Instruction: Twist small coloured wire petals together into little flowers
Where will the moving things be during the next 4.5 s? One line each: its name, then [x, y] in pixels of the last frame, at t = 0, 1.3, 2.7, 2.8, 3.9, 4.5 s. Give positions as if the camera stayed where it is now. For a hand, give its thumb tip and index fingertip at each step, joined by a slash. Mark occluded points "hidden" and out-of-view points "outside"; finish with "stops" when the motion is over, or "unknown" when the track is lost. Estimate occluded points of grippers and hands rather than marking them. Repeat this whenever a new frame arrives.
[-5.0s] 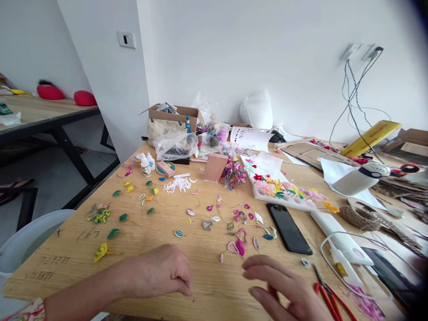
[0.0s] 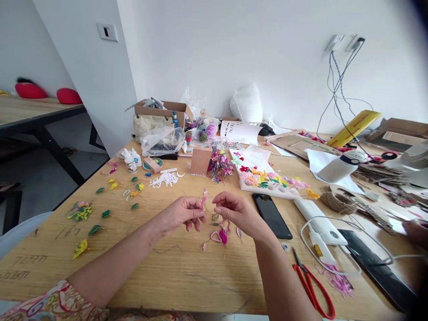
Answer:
slim pink wire petal: [203, 204] [200, 207] [202, 211] [201, 209] [194, 207] [194, 208]
mauve wire petal: [239, 233] hidden hidden hidden [239, 231] [243, 221]
left hand: [209, 214]/[204, 217] [202, 222]/[200, 224] [201, 225]/[198, 234] [200, 224]/[197, 232] [194, 219]/[192, 227] [194, 220]/[193, 223]
right hand: [213, 210]/[213, 207] [199, 207]/[205, 212] [197, 212]/[204, 218] [198, 212]/[203, 216] [246, 235]/[245, 232] [239, 223]/[241, 227]

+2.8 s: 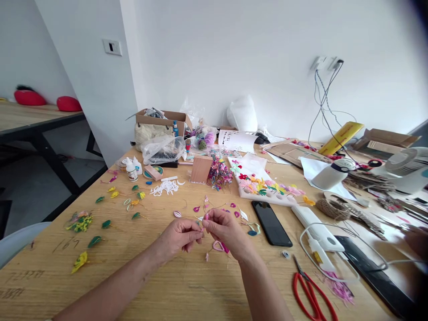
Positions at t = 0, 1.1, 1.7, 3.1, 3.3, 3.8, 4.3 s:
slim pink wire petal: [205, 218] [198, 216] [197, 217] [205, 245] [207, 244] [184, 212] [177, 199]
mauve wire petal: hidden [241, 240] [245, 230] hidden hidden hidden [244, 242]
left hand: [205, 232]/[201, 241] [198, 228]/[196, 236] [198, 228]/[196, 232] [204, 257]/[203, 259] [205, 258]/[204, 260] [190, 218]/[187, 224] [176, 205]/[179, 206]
right hand: [202, 221]/[206, 224] [248, 243]/[247, 240] [241, 231]/[243, 235] [206, 251]/[205, 258] [207, 251]/[207, 258] [246, 245]/[243, 245] [238, 219]/[235, 222]

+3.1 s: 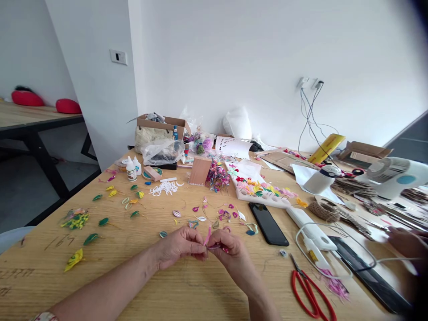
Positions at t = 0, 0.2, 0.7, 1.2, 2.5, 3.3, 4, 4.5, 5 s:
slim pink wire petal: [207, 237] [209, 237] [186, 208] [177, 198] hidden hidden [176, 202] stops
small light pink wire petal: hidden hidden hidden hidden [191, 202] [182, 199] [190, 218] [189, 226] [191, 233]
left hand: [207, 249]/[205, 252] [208, 250]/[206, 253] [191, 213]/[189, 220] [176, 203]/[179, 204] [178, 198]/[183, 197] [183, 206]/[184, 210] [187, 222]/[190, 223] [189, 229]/[189, 230] [192, 233]/[190, 237]
right hand: [207, 244]/[207, 251] [209, 245]/[209, 252] [245, 243]/[243, 244] [237, 216]/[235, 220] [190, 195]/[190, 200] [222, 180]/[223, 184] [252, 195]/[251, 195] [240, 194]/[236, 194] [212, 197]/[206, 195]

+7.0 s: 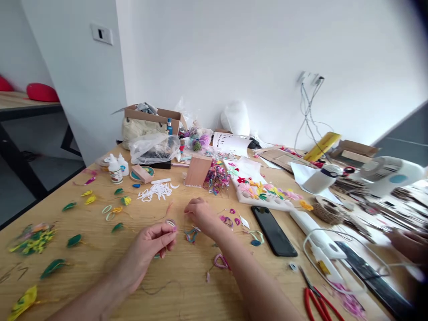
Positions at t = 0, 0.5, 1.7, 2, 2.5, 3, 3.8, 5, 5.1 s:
small light pink wire petal: [175, 229] [183, 245] [175, 226] [174, 229] [177, 238] [175, 235] [172, 223] [178, 238] [177, 241]
left hand: [179, 233]/[179, 239] [182, 250]/[187, 247] [175, 229]/[179, 226] [174, 231]/[177, 230] [181, 239]/[182, 244] [177, 234]/[179, 239] [174, 228]/[170, 229] [178, 242]/[183, 244] [178, 242]/[184, 245]
right hand: [190, 212]/[186, 214] [253, 226]/[250, 228] [187, 215]/[187, 217] [186, 221]/[187, 222] [179, 231]/[180, 238] [181, 229]/[182, 229] [186, 223]/[182, 226] [181, 236]/[179, 245] [181, 237]/[179, 246]

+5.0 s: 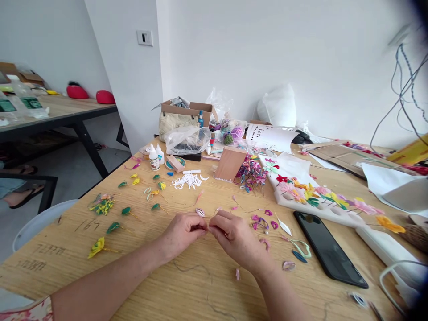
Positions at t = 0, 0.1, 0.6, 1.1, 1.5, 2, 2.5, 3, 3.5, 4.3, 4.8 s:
small light pink wire petal: [207, 227] [206, 229] [208, 215] [205, 222] [204, 222] [207, 220] [208, 219] [208, 217] [199, 203] [213, 224] [220, 235]
left hand: [206, 231]/[212, 234] [207, 231]/[213, 235] [208, 227]/[207, 225] [210, 231]/[211, 230] [211, 227]/[213, 228] [209, 225]/[211, 229] [209, 228]/[213, 231] [209, 226]/[207, 234] [202, 212]/[202, 216] [217, 238]/[216, 245] [226, 251]/[219, 257]
right hand: [210, 226]/[208, 233] [210, 227]/[208, 235] [211, 222]/[208, 212] [209, 223]/[207, 226] [208, 222]/[205, 224] [208, 219]/[207, 218] [206, 223]/[205, 216] [211, 222]/[209, 214] [202, 266]/[194, 266] [235, 248]/[233, 254] [229, 247]/[229, 252]

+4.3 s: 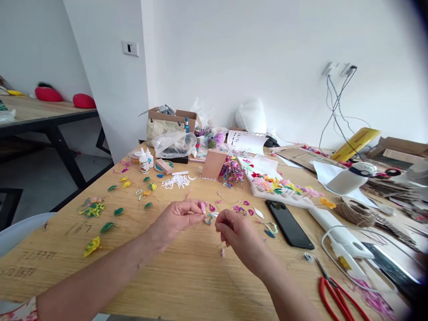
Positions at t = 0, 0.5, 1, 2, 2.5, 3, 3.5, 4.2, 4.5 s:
small light pink wire petal: [203, 207] [208, 216] [200, 205] [212, 218] [208, 220] [207, 216] [213, 222] [207, 216] [208, 224]
left hand: [206, 217]/[205, 222] [213, 225]/[208, 231] [204, 212]/[205, 218] [216, 225]/[215, 229] [210, 224]/[213, 233] [207, 222]/[208, 228] [211, 228]/[212, 236] [207, 221]/[208, 229] [212, 236]/[212, 248]
right hand: [220, 227]/[219, 231] [215, 225]/[216, 229] [225, 224]/[222, 232] [218, 219]/[217, 226] [214, 226]/[210, 236] [213, 226]/[213, 236] [215, 219]/[215, 228] [211, 226]/[211, 237] [214, 230]/[215, 242]

